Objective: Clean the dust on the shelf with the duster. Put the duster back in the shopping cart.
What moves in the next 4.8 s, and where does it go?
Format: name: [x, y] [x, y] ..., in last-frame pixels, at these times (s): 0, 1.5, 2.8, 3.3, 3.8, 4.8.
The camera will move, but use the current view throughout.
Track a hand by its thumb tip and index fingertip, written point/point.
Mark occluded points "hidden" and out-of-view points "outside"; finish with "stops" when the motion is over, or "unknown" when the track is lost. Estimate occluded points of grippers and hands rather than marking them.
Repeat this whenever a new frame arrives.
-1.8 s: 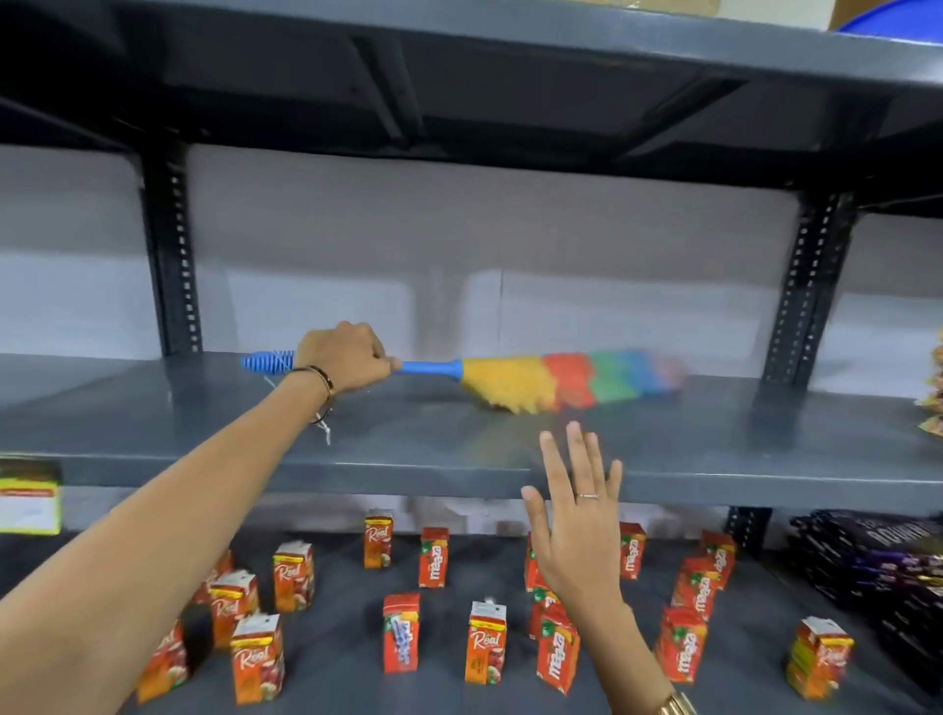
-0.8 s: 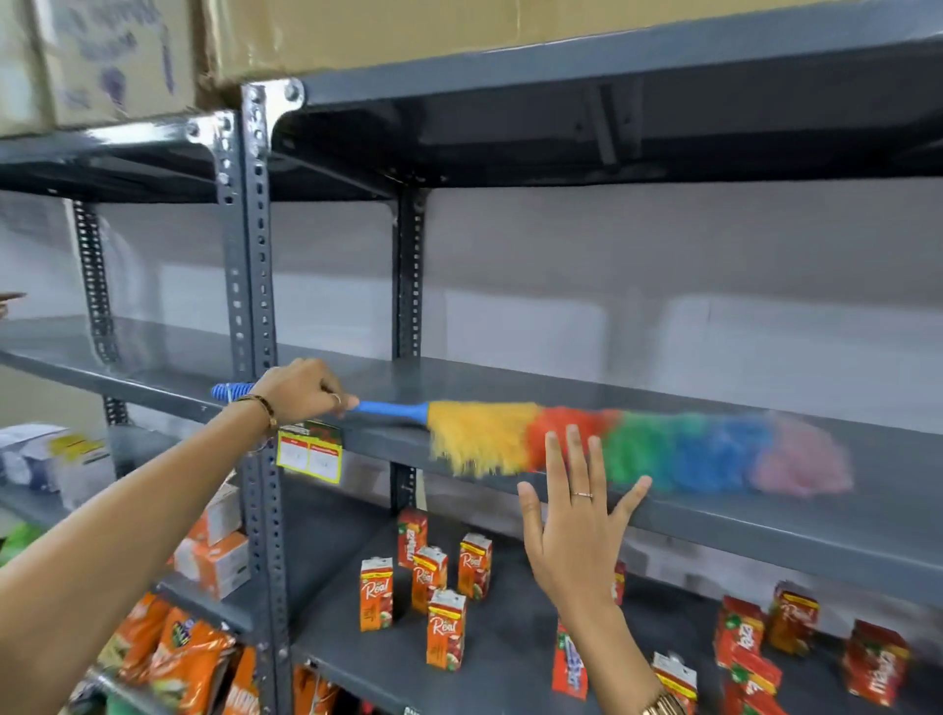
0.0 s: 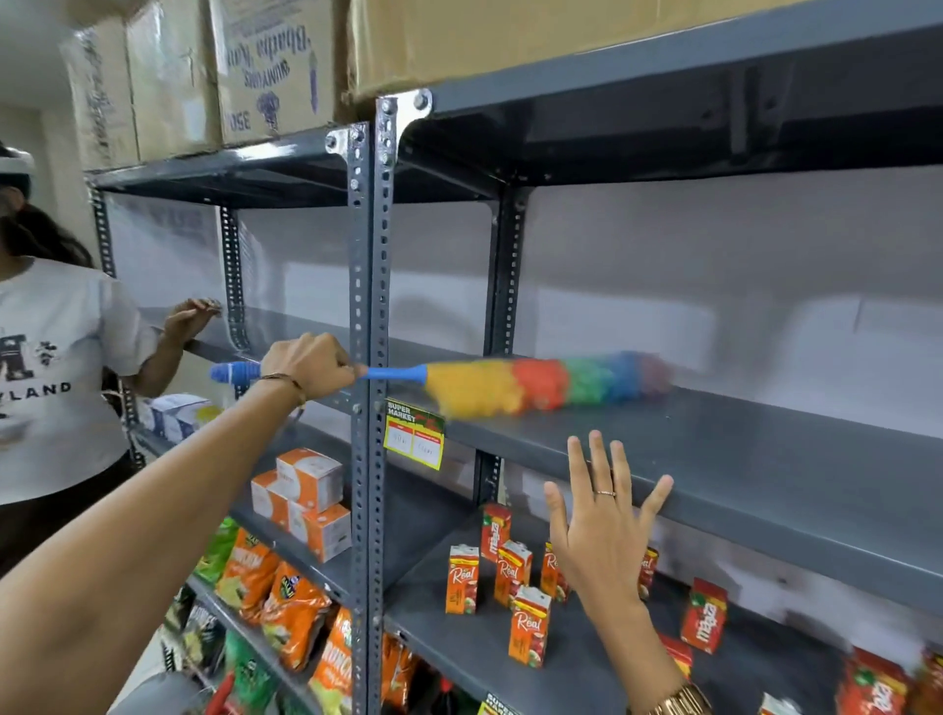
rainbow feather duster with blue handle: [471, 388] outside outside outside hidden hidden
left hand: [365, 363]/[344, 378] [831, 411]/[793, 424] [854, 416]/[818, 422] outside outside outside
right hand: [555, 472]/[578, 443] outside outside unknown

